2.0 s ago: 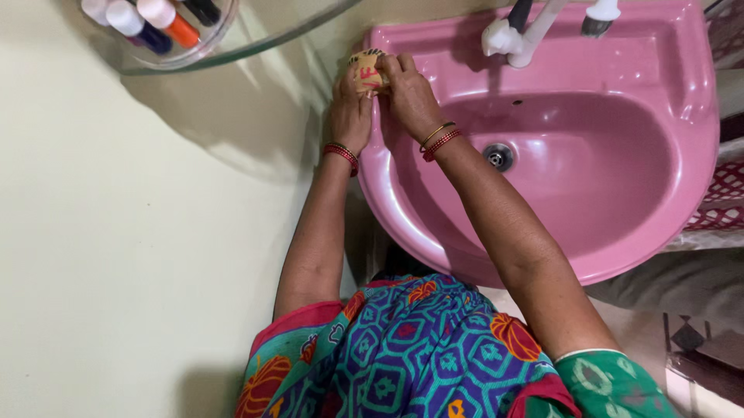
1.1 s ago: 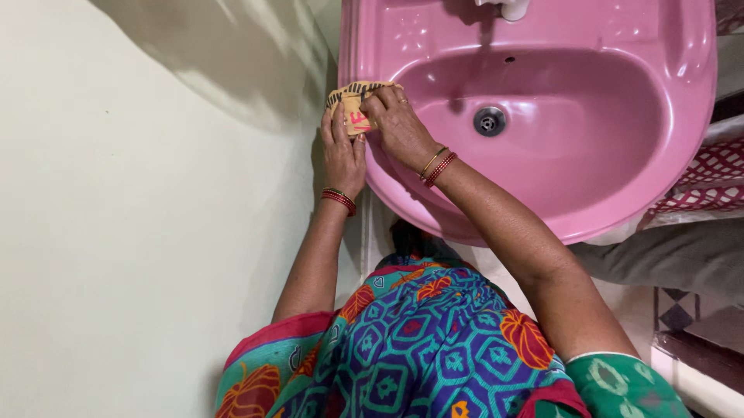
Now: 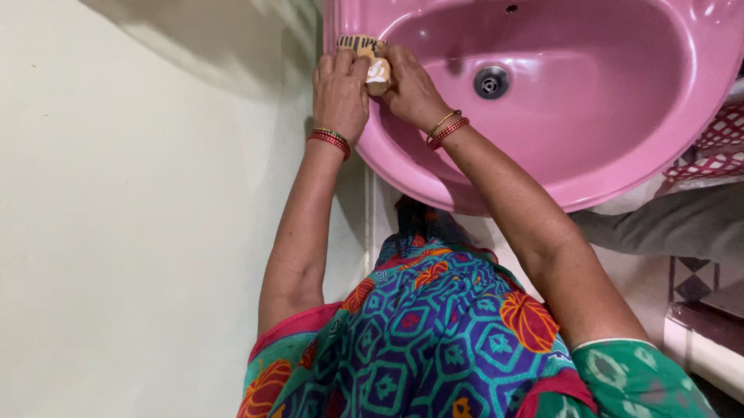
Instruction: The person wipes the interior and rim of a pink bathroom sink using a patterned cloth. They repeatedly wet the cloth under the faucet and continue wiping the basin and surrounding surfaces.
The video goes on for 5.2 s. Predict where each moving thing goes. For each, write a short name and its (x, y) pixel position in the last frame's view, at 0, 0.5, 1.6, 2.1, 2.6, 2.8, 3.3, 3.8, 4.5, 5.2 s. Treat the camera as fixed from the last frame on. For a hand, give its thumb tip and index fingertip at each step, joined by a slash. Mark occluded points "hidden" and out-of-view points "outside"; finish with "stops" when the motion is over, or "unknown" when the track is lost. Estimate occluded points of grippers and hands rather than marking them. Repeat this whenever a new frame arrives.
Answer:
yellow patterned cloth: (369, 62) (403, 151) (408, 12) outside outside outside outside outside outside outside
left hand: (361, 82)/(366, 62) (407, 175)/(405, 155) (389, 31)/(399, 16) (423, 29)/outside (422, 33)/outside (429, 39)/outside (460, 44)/outside outside outside outside
right hand: (380, 90)/(384, 56) (428, 160)/(417, 141) (402, 51)/(420, 22) (524, 27)/outside (513, 34)/outside (585, 26)/outside outside outside outside outside

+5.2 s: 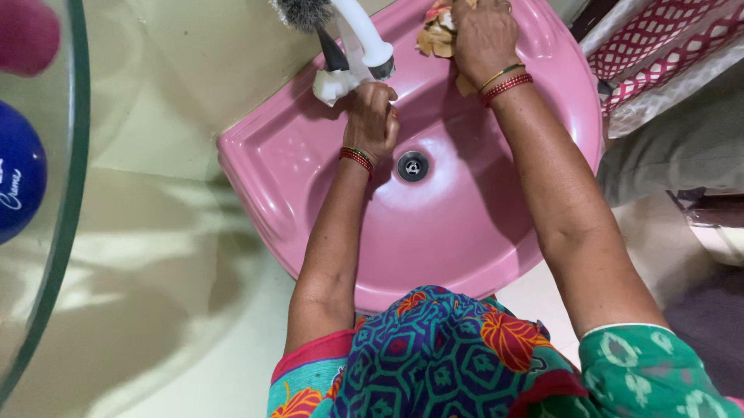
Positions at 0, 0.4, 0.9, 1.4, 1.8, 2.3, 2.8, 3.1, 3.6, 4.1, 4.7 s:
yellow patterned cloth: (445, 31) (451, 31) (399, 21) (455, 12) (438, 46) (479, 58) (378, 139) (438, 97) (390, 149) (373, 185) (369, 225)
left hand: (391, 114)/(393, 98) (392, 113)/(394, 96) (387, 115)/(388, 95) (388, 116)/(391, 100) (389, 116)/(391, 100) (377, 162)/(376, 135) (360, 200)/(347, 161) (356, 202)/(345, 168) (359, 211)/(353, 156) (360, 201)/(363, 172) (358, 247)/(344, 227)
right hand: (465, 24)/(462, 11) (459, 54)/(473, 22) (393, 49)/(380, 11) (446, 12)/(458, 10) (442, 57)/(440, 43) (476, 74)/(475, 50) (392, 166)/(375, 136) (458, 120)/(448, 83) (405, 173)/(406, 142) (372, 219)/(367, 179) (366, 231)/(355, 218)

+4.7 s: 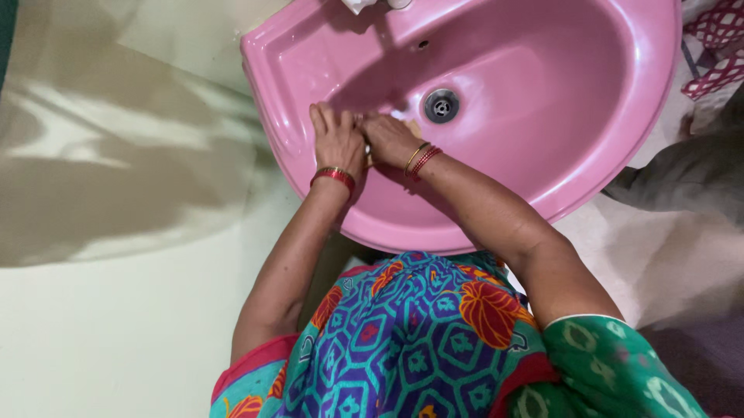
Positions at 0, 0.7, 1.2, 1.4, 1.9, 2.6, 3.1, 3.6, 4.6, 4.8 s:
yellow patterned cloth: (372, 139) (394, 182) (404, 156) (422, 117) (410, 108) (416, 109) (513, 70) (509, 81) (468, 193) (425, 204)
left hand: (357, 158)/(347, 136) (356, 182)/(355, 158) (373, 161)/(377, 137) (396, 160)/(386, 140) (384, 127)/(379, 91) (383, 128)/(383, 116) (388, 128)/(387, 117) stops
right hand: (368, 145)/(360, 130) (374, 174)/(359, 157) (390, 134)/(392, 126) (419, 108)/(432, 103) (404, 120)/(410, 87) (417, 123)/(418, 98) (482, 97)/(484, 63) (497, 116)/(485, 87) (485, 201)/(469, 192) (442, 211)/(424, 196)

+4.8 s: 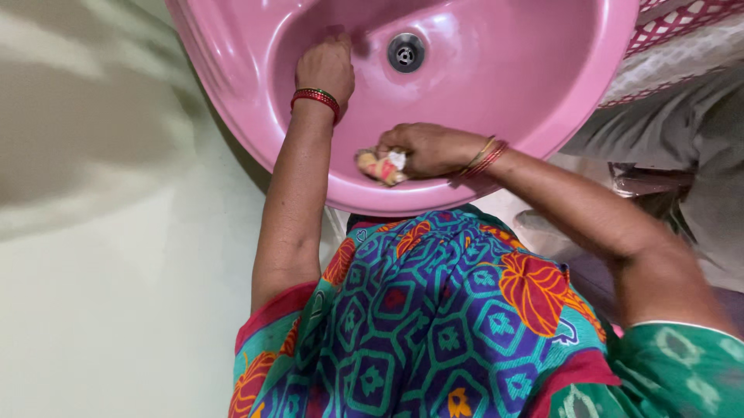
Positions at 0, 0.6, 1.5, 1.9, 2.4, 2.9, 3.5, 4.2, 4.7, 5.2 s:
yellow patterned cloth: (384, 165) (290, 148) (287, 171) (360, 151) (468, 107) (445, 119) (504, 93) (566, 39) (529, 94) (550, 55)
left hand: (343, 63)/(341, 48) (272, 78)/(258, 51) (304, 186)/(272, 162) (357, 186)/(336, 166) (417, 161)/(406, 108) (416, 146)/(421, 114) (474, 113)/(481, 91) (539, 48)/(554, 29) (494, 121)/(507, 94) (513, 75)/(526, 59)
right hand: (402, 174)/(382, 155) (297, 149)/(282, 124) (292, 185)/(278, 165) (356, 175)/(345, 160) (462, 132)/(450, 113) (440, 149)/(430, 112) (486, 128)/(493, 86) (575, 58)/(565, 18) (517, 128)/(522, 90) (535, 87)/(547, 48)

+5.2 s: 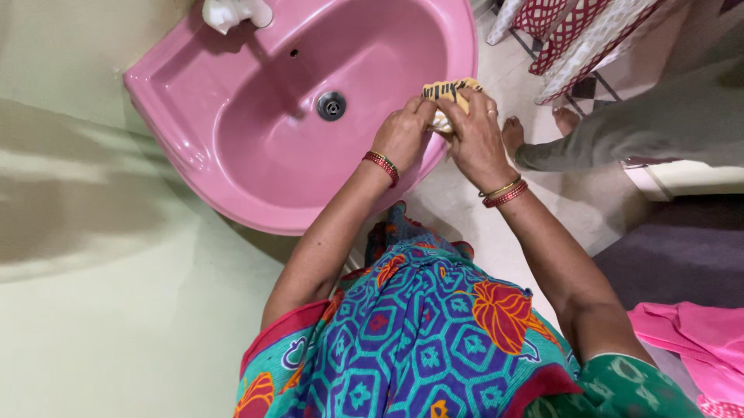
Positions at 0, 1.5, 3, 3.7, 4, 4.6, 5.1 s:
yellow patterned cloth: (449, 103) (252, 239) (284, 225) (305, 216) (300, 213) (357, 185) (377, 177)
left hand: (425, 125)/(432, 110) (256, 279)/(227, 262) (306, 261)/(285, 252) (322, 256)/(306, 240) (310, 250)/(289, 237) (353, 227)/(338, 201) (365, 219)/(361, 186)
right hand: (445, 132)/(441, 101) (272, 269)/(254, 265) (304, 261)/(281, 260) (322, 256)/(307, 246) (304, 254)/(293, 245) (358, 218)/(343, 207) (384, 207)/(364, 191)

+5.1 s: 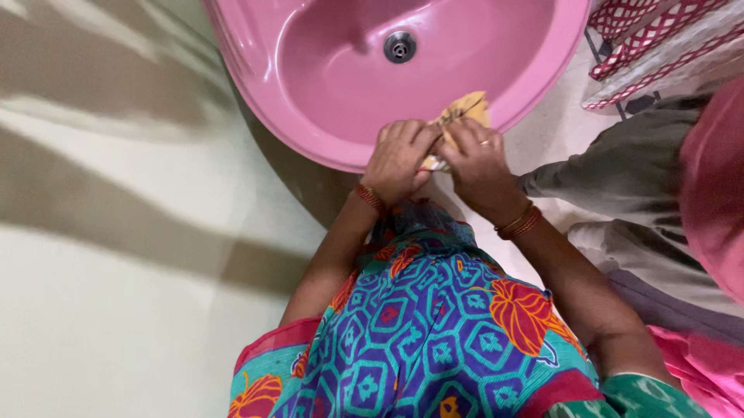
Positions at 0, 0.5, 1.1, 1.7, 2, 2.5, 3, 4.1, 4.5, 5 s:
yellow patterned cloth: (457, 125) (435, 151) (481, 121) (459, 138) (449, 150) (415, 159) (411, 177) (514, 114) (563, 65) (548, 86)
left hand: (429, 168)/(438, 131) (400, 175)/(410, 154) (450, 161)/(457, 118) (403, 142)/(391, 105) (397, 157)/(382, 113) (401, 162)/(386, 116) (404, 160)/(389, 117) (405, 147)/(394, 123) (410, 148)/(403, 129) (528, 110)/(548, 66)
right hand: (452, 161)/(438, 137) (428, 183)/(414, 158) (477, 146)/(461, 117) (444, 156)/(438, 128) (453, 154)/(440, 137) (419, 154)/(398, 143) (381, 150)/(375, 140) (507, 136)/(508, 111) (557, 82)/(562, 64) (554, 106)/(548, 76)

